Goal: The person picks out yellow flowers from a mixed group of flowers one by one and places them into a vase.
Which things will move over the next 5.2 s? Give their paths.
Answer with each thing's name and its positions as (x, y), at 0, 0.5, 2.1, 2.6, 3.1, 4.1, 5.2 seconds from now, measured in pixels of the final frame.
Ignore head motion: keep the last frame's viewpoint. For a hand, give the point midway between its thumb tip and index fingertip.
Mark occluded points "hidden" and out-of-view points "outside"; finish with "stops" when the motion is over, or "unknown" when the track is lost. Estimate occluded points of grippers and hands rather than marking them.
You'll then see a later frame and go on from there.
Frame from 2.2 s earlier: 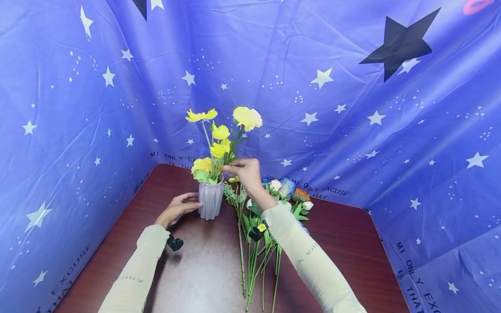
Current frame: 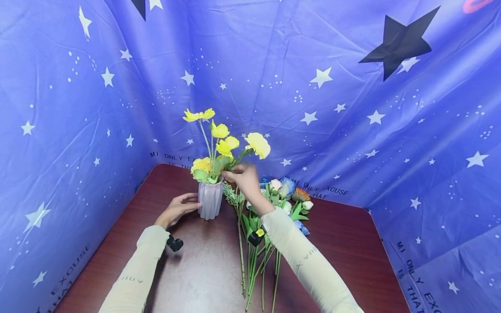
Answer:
pale yellow ruffled flower: (256, 145) (255, 152) hidden hidden (247, 184) stops

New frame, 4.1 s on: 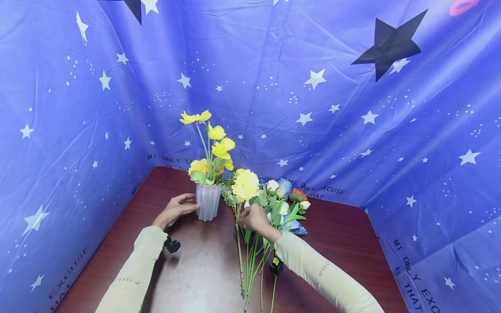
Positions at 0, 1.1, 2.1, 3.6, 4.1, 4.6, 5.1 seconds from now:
branched yellow poppy stem: (237, 223) (237, 224) (238, 222) (244, 205) (248, 196) (252, 183) (257, 172)
right hand: (244, 222) (242, 238) (244, 236) (247, 219) (251, 212) (258, 205) (263, 190)

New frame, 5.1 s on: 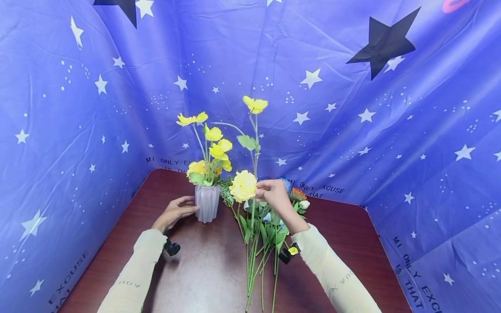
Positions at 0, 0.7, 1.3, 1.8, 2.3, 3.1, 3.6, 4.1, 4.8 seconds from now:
branched yellow poppy stem: (255, 172) (265, 154) (266, 148) (269, 142) (268, 134) (271, 131) (271, 132) (263, 135) (264, 134)
right hand: (262, 190) (262, 168) (263, 162) (267, 156) (266, 146) (264, 143) (262, 144) (256, 147) (256, 145)

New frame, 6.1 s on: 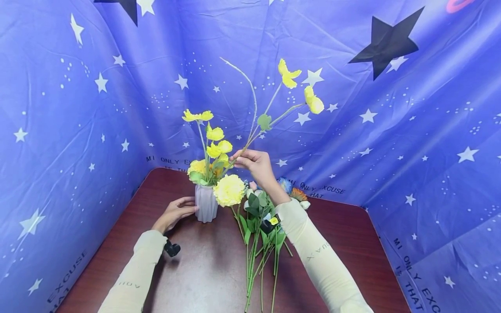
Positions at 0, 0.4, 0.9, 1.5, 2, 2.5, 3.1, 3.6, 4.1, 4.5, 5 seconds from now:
branched yellow poppy stem: (247, 145) (241, 149) (239, 155) (240, 159) (242, 156) (243, 155) (244, 154) (241, 156) (236, 160) stops
right hand: (240, 157) (235, 162) (231, 173) (236, 166) (239, 160) (239, 160) (239, 162) (236, 165) (232, 170) (231, 171) (233, 164)

